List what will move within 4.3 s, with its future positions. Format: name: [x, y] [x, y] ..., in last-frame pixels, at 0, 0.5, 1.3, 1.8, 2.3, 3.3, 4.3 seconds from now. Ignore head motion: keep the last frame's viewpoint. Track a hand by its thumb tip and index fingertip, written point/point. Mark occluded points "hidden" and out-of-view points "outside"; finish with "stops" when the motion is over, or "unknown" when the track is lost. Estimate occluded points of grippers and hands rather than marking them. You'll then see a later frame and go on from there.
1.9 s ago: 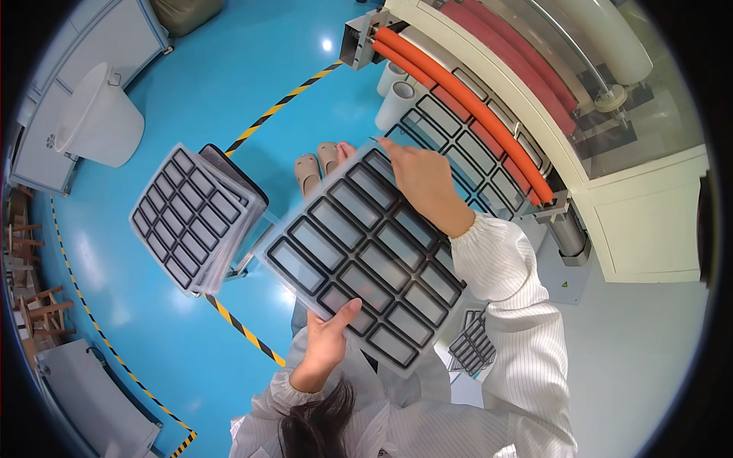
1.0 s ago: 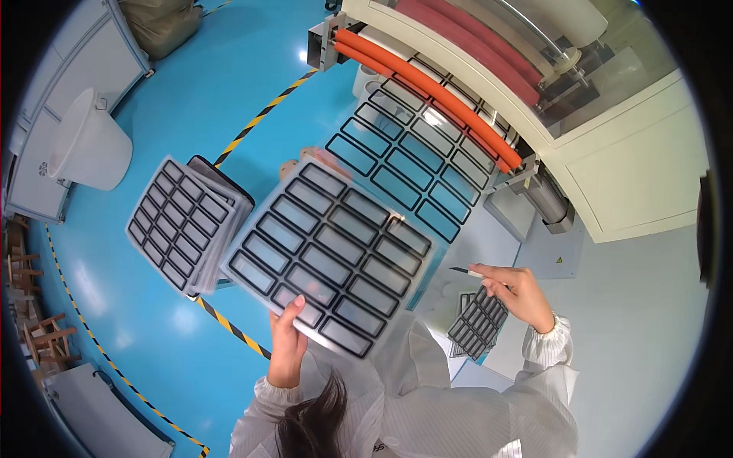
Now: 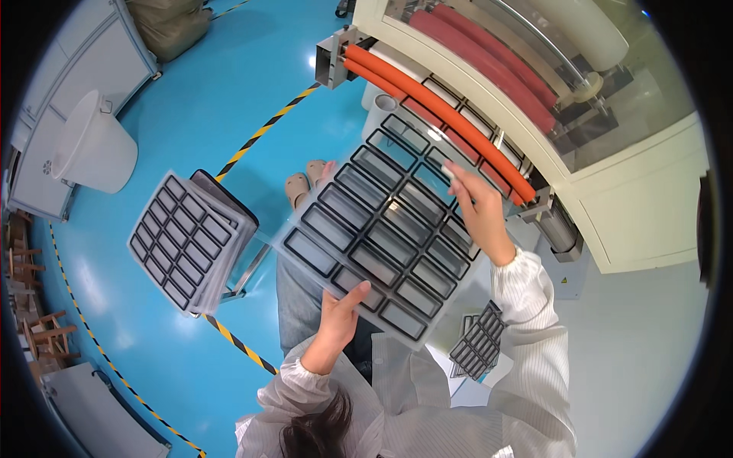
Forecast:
small white-handled knife: [444, 171] [397, 131] [359, 149] [439, 241] [480, 303] [465, 294] [458, 248]
stack of clear sheets with black frames: [372, 250] [371, 245] [348, 263] [341, 281] [258, 263] [190, 237] [182, 239]
stack of clear sheets with black frames: hidden hidden [418, 191] [418, 191] [418, 191] [409, 233] [373, 250]
left hand: [362, 284]/[359, 269] [368, 285]/[364, 270] [344, 314]/[340, 295] [326, 333]/[318, 310] [234, 297]/[235, 284] [182, 280]/[176, 276] [347, 293]/[351, 256]
right hand: [456, 185]/[447, 163] [409, 140]/[400, 123] [376, 165]/[364, 148] [462, 263]/[447, 241] [495, 303]/[490, 301] [475, 293]/[465, 293] [469, 260]/[461, 246]

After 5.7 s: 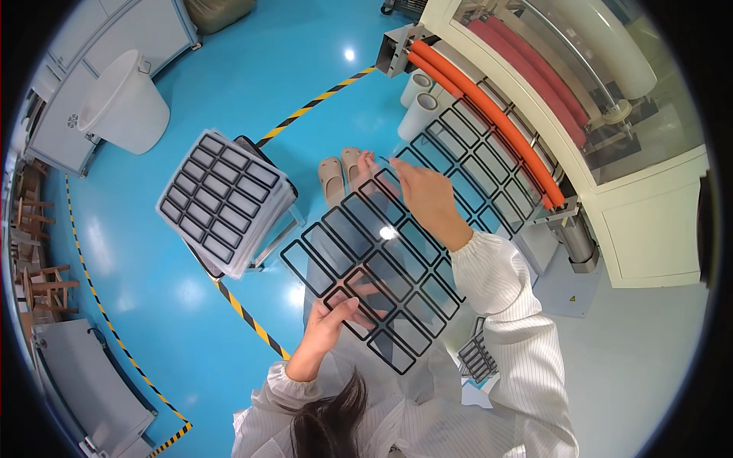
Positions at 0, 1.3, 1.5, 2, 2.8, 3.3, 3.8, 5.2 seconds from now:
small white-handled knife: [388, 160] [488, 308] [491, 284] [472, 164] [412, 148] [418, 183] [496, 304] [449, 130]
stack of clear sheets with black frames: [376, 275] [381, 274] [403, 260] [414, 238] [387, 250] [384, 264] [372, 269] [415, 221]
left hand: [355, 301]/[363, 271] [357, 296]/[362, 263] [380, 286]/[388, 261] [394, 262]/[400, 253] [374, 279]/[376, 255] [353, 298]/[358, 272] [335, 299]/[337, 270] [394, 258]/[396, 249]
right hand: [402, 177]/[395, 162] [505, 318]/[497, 307] [504, 296]/[498, 280] [479, 174]/[475, 159] [422, 160]/[416, 146] [437, 205]/[427, 187] [513, 320]/[505, 304] [459, 143]/[453, 127]

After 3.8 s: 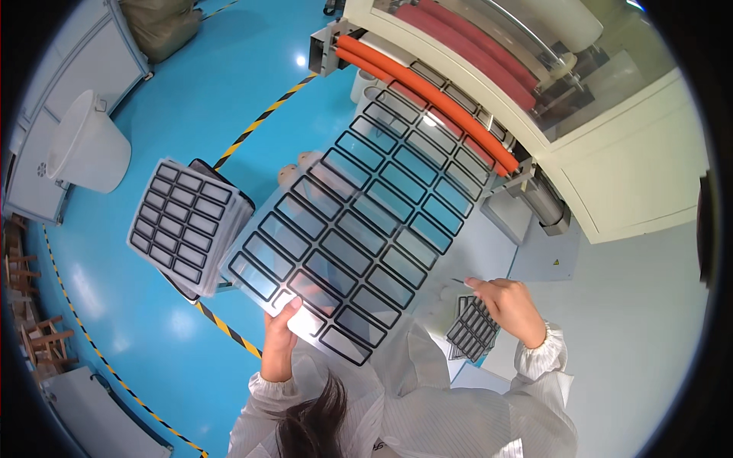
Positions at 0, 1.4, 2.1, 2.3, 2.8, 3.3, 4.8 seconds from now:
small white-handled knife: [464, 282] [385, 116] [352, 130] [352, 136] [405, 197] [479, 266] [389, 118]
stack of clear sheets with black frames: [326, 266] [364, 217] [351, 234] [345, 240] [341, 254] [337, 253] [354, 236]
left hand: [297, 301]/[298, 273] [348, 252]/[352, 243] [335, 271]/[339, 257] [328, 279]/[331, 262] [316, 298]/[317, 275] [307, 296]/[308, 265] [337, 282]/[334, 259]
right hand: [485, 295]/[474, 280] [397, 127]/[389, 112] [373, 143]/[360, 129] [373, 152]/[360, 137] [431, 220]/[414, 200] [502, 281]/[488, 266] [399, 126]/[394, 113]

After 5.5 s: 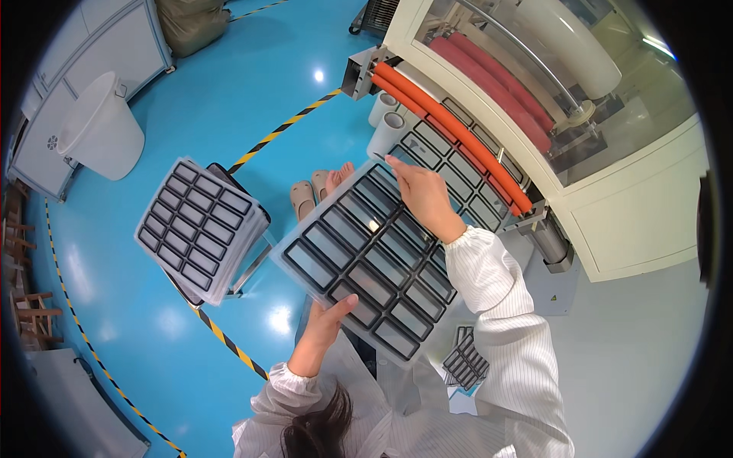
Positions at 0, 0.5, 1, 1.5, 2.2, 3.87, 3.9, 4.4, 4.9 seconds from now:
small white-handled knife: [383, 158] [383, 183] [466, 280] [477, 299] [474, 258] [370, 173] [371, 174] [445, 270] [476, 305]
stack of clear sheets with black frames: [370, 261] [359, 273] [355, 284] [349, 279] [359, 270] [358, 274] [358, 275] [352, 289] [348, 277]
left hand: [353, 298]/[349, 276] [336, 320]/[332, 293] [313, 328]/[316, 299] [309, 319]/[311, 291] [326, 314]/[327, 287] [342, 319]/[335, 288] [341, 322]/[334, 290] [318, 340]/[318, 311] [311, 323]/[314, 296]
right hand: [398, 175]/[389, 159] [404, 202]/[392, 185] [487, 308]/[474, 284] [497, 318]/[488, 301] [484, 278]/[479, 256] [385, 187]/[376, 175] [387, 189]/[378, 177] [467, 290]/[454, 272] [494, 321]/[484, 304]

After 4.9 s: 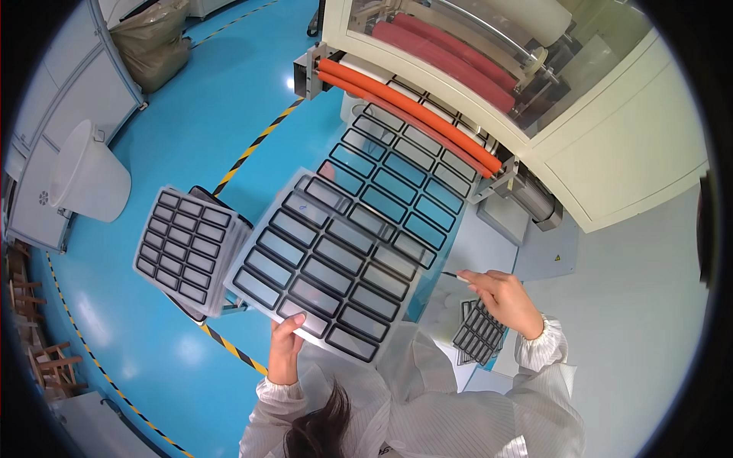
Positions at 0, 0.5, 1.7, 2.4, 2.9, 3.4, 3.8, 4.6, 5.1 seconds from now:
small white-handled knife: [456, 276] [438, 221] [348, 146] [331, 171] [415, 246] [446, 301] [428, 258] [366, 137] [343, 146]
stack of clear sheets with black frames: [326, 269] [338, 262] [334, 246] [324, 265] [328, 280] [332, 270] [344, 254] [344, 231] [335, 244]
left hand: [298, 318]/[298, 292] [321, 315]/[318, 288] [331, 297]/[329, 271] [315, 320]/[309, 286] [303, 334]/[301, 306] [301, 320]/[301, 290] [312, 305]/[311, 278] [332, 284]/[332, 259] [322, 300]/[323, 269]
right hand: [479, 290]/[464, 274] [458, 240]/[440, 214] [365, 159]/[350, 143] [355, 186]/[338, 172] [443, 262]/[423, 247] [469, 305]/[456, 298] [448, 263]/[437, 254] [379, 146]/[370, 132] [362, 161]/[349, 145]

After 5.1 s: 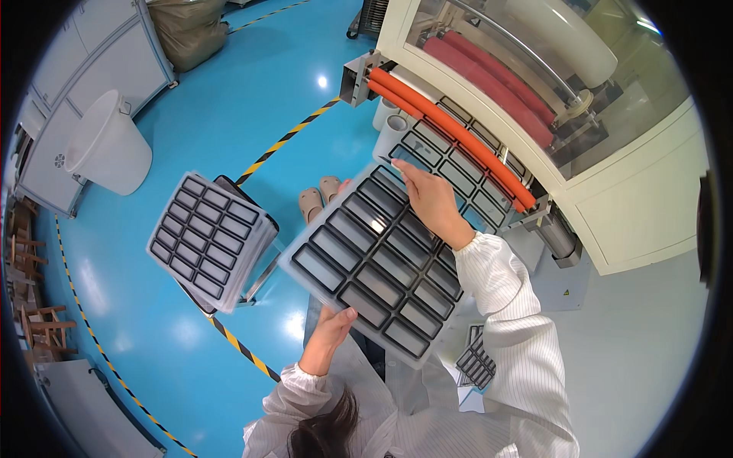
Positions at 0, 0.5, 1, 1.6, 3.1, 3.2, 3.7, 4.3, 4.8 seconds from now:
small white-handled knife: [391, 161] [370, 172] [442, 257] [479, 286] [460, 320] [461, 324] [438, 203] [375, 187] [354, 197]
stack of clear sheets with black frames: [376, 261] [366, 274] [360, 290] [249, 250] [214, 237] [205, 239] stops
single clear sheet with black frames: [458, 169] [458, 169] [458, 169] [458, 169] [417, 258] [411, 262] [383, 267] [360, 287] [348, 303]
left hand: [349, 312]/[350, 280] [341, 323]/[338, 290] [322, 339]/[325, 309] [227, 286]/[230, 275] [268, 267]/[256, 246] [314, 291]/[306, 260] [363, 299]/[363, 265] [352, 318]/[350, 285] [338, 332]/[337, 298]
right hand: [408, 179]/[397, 161] [387, 186]/[377, 172] [461, 277]/[447, 259] [490, 291]/[481, 292] [470, 322]/[459, 324] [472, 325]/[459, 328] [446, 216]/[440, 201] [389, 199]/[379, 183] [373, 214]/[361, 199]

